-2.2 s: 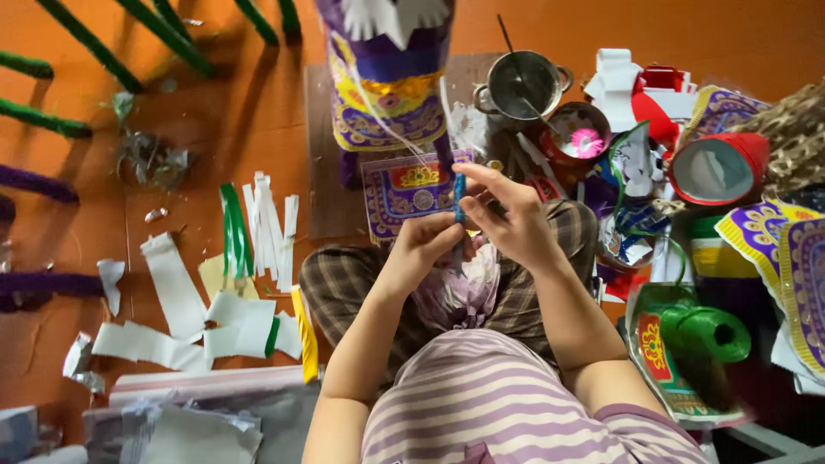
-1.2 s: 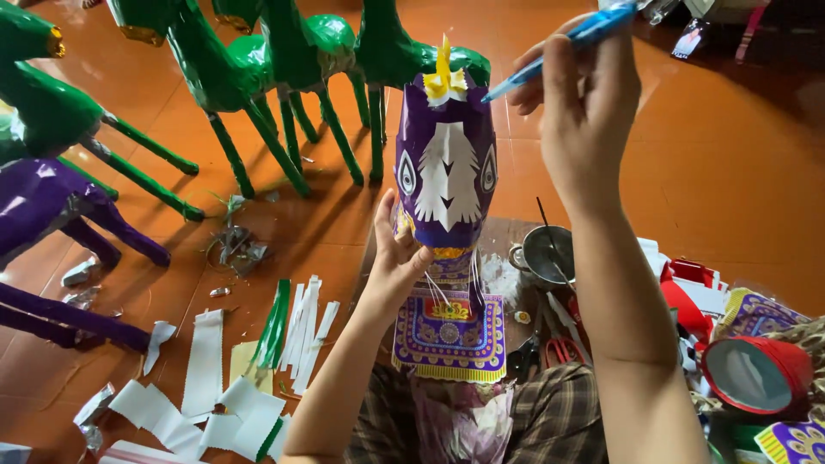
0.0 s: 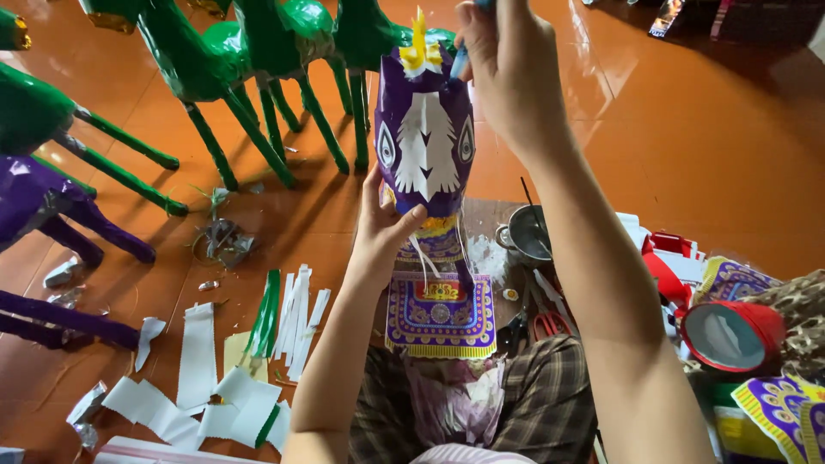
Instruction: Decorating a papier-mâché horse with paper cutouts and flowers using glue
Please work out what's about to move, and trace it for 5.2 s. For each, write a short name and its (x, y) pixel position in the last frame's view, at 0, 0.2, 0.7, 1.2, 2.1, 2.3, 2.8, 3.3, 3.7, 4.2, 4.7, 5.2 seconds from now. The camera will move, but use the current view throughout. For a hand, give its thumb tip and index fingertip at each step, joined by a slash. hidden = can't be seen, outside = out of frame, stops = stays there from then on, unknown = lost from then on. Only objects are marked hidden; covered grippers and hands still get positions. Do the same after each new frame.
blue craft knife: (468, 41) (461, 56) (479, 32) (442, 34) (405, 37) (437, 132) (476, 244) (494, 295) (485, 301) stops
purple paper piece: hidden hidden hidden hidden hidden hidden hidden hidden hidden (601, 352) (596, 354) (588, 371)
left hand: (423, 213)/(388, 160) (422, 209)/(386, 157) (425, 211)/(390, 156) (424, 216)/(389, 160) (434, 214)/(394, 161) (426, 211)/(378, 158) (360, 292)/(349, 282) (353, 336)/(353, 330) (356, 337)/(355, 333) (354, 337)/(352, 335) (352, 341)/(351, 339) (472, 353)/(484, 329)
right hand: (460, 11)/outside (465, 19)/(460, 9) (469, 15)/(474, 9) outside (385, 50)/(399, 63) (576, 5)/(599, 57) (504, 313)/(497, 306) (480, 309)/(489, 298) (595, 345)/(594, 342) (606, 374)/(611, 370) (593, 375)/(603, 368) (590, 356)/(604, 341)

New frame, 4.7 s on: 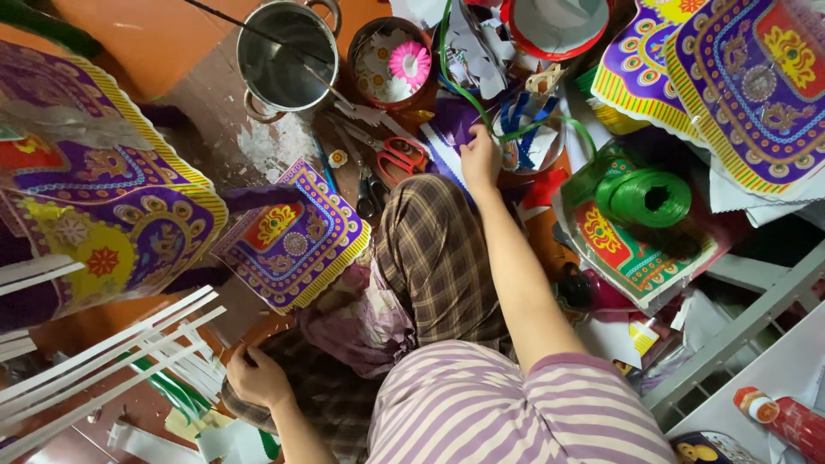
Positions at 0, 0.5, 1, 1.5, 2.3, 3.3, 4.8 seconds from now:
purple paper piece: (455, 125) (438, 209) (333, 307) (328, 309) (340, 308) (335, 288) (325, 265)
small cream stapler: (502, 225) (502, 225) (502, 225) (502, 225) (502, 225) (502, 225) (540, 215)
left hand: (250, 349)/(247, 347) (334, 286)/(317, 268) (333, 324)/(327, 319) (313, 327)/(314, 323) (325, 324)/(322, 314) (308, 329)/(284, 296) (323, 294)/(327, 291)
right hand: (466, 148)/(470, 132) (429, 190)/(429, 163) (357, 302)/(340, 288) (342, 287)/(337, 285) (342, 305)/(333, 299) (346, 315)/(330, 316) (525, 225)/(535, 217)

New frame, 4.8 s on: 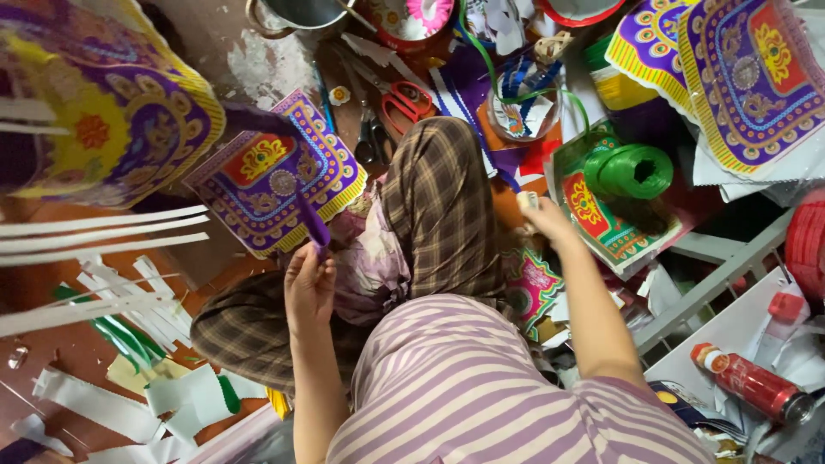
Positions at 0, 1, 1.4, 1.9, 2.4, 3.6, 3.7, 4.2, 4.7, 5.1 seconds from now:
purple paper piece: (312, 222) (371, 223) (378, 220) (309, 212) (335, 196) (335, 196) (335, 196) (335, 196) (335, 196) hidden
purple paper piece: (507, 174) hidden hidden hidden (500, 164) (341, 240) (340, 240) (345, 271) (329, 261) (323, 240)
small cream stapler: (527, 204) (361, 261) (365, 251) (520, 153) hidden (397, 260) (396, 263) (391, 281) (392, 270) (364, 259)
left hand: (310, 249)/(314, 247) (332, 265)/(333, 255) (341, 267)/(337, 244) (334, 252)/(305, 223) (347, 254)/(343, 234) (328, 268)/(326, 261) (328, 267)/(327, 262) (330, 266)/(339, 263) (332, 261)/(309, 240) (329, 268)/(300, 229)
right hand: (514, 210)/(524, 205) (349, 279)/(354, 259) (351, 265)/(355, 251) (502, 145)/(510, 141) (518, 176)/(517, 163) (365, 227)/(361, 218) (366, 230)/(362, 220) (352, 258)/(346, 254) (349, 264)/(345, 256) (350, 272)/(338, 271)

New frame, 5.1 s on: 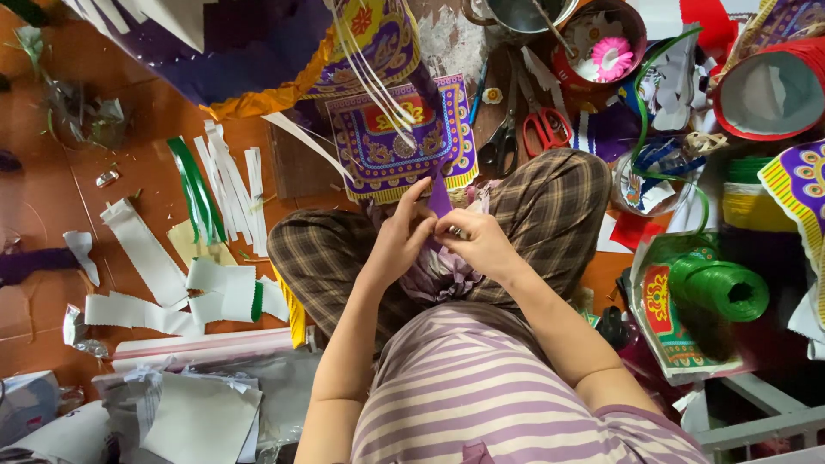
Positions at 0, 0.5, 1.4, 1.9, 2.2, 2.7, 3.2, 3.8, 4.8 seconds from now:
purple paper piece: (438, 198) (446, 193) (466, 208) (420, 194) (414, 192) (420, 206) (388, 207) (382, 198) (404, 171)
small cream stapler: (458, 233) (455, 224) (458, 231) (455, 154) (489, 142) (534, 125) stops
left hand: (430, 225)/(427, 179) (431, 221)/(434, 223) (431, 235)/(443, 217) (407, 229)/(407, 214) (410, 223)/(406, 212) (419, 211)/(413, 204) (380, 215)/(377, 210) (382, 206)/(379, 196) (570, 238)/(588, 227)
right hand: (441, 239)/(434, 232) (437, 231)/(436, 204) (443, 239)/(444, 227) (440, 164)/(448, 151) (466, 125)/(494, 84) (430, 192)/(431, 190) (455, 95)/(444, 76) (487, 64)/(484, 47) (596, 199)/(626, 183)

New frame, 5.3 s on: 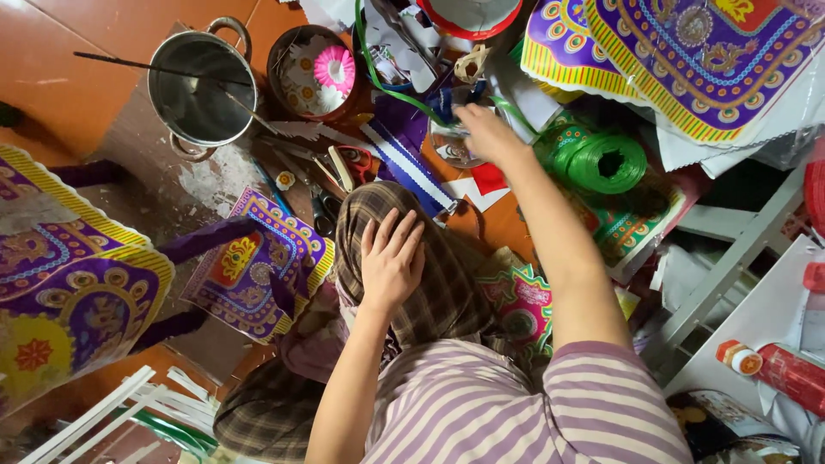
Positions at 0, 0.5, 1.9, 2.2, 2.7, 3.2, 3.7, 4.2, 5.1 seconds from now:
purple paper piece: (282, 295) (282, 295) (282, 295) (282, 295) (282, 295) (282, 295) (282, 295) (282, 295) (240, 307)
small gold foil cutout: hidden hidden hidden hidden hidden hidden (394, 222) (299, 317) hidden
left hand: (421, 241)/(424, 222) (420, 241)/(422, 221) (418, 239)/(420, 220) (418, 240)/(420, 221) (417, 238)/(420, 220) (417, 238)/(419, 220) (406, 240)/(381, 213) (306, 320)/(303, 310) (252, 318)/(247, 309)
right hand: (470, 139)/(456, 111) (474, 115)/(460, 114) (495, 128)/(492, 128) (492, 124)/(491, 118) (495, 127)/(490, 123) (472, 133)/(469, 128) (415, 220)/(410, 213) (305, 323)/(301, 324) (201, 203)/(163, 152)

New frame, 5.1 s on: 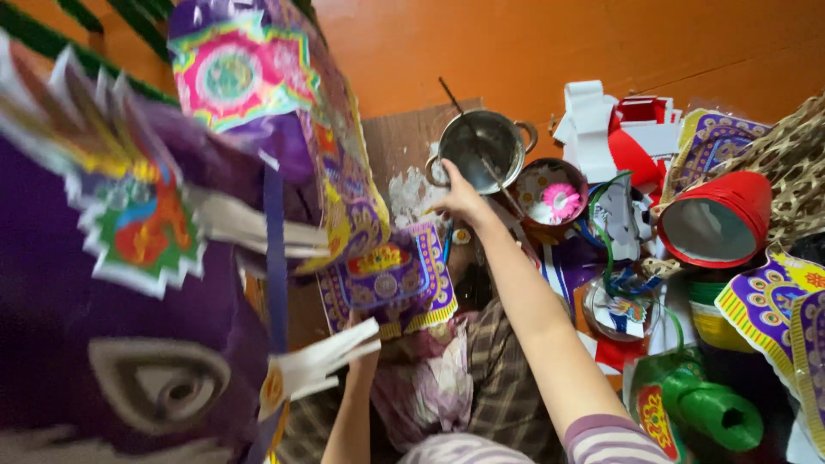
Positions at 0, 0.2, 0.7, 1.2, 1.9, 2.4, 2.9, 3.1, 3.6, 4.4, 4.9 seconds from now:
purple paper piece: (378, 294) (373, 291) (413, 333) (417, 342) (401, 315) (414, 317) (432, 342) (428, 338) (418, 316) (442, 323) (445, 327)
small gold foil cutout: hidden hidden hidden hidden (446, 307) (433, 323) (442, 326) (445, 328) (441, 334) (440, 341) (445, 342)
left hand: (368, 309)/(372, 298) (366, 315)/(368, 305) (406, 342)/(412, 329) (402, 361)/(416, 343) (401, 336)/(400, 317) (416, 343)/(429, 325) (417, 359)/(429, 355) (413, 356)/(427, 350) (422, 351)/(422, 321) (447, 366)/(445, 337) (446, 368)/(448, 343)
right hand: (434, 209)/(440, 161) (457, 224)/(458, 176) (470, 339)/(417, 341) (464, 337)/(419, 354) (457, 310)/(485, 265) (434, 332)/(440, 304) (426, 341)/(427, 334) (436, 329)/(436, 322) (442, 337)/(445, 332) (441, 336)/(445, 335) (442, 342)/(469, 286)

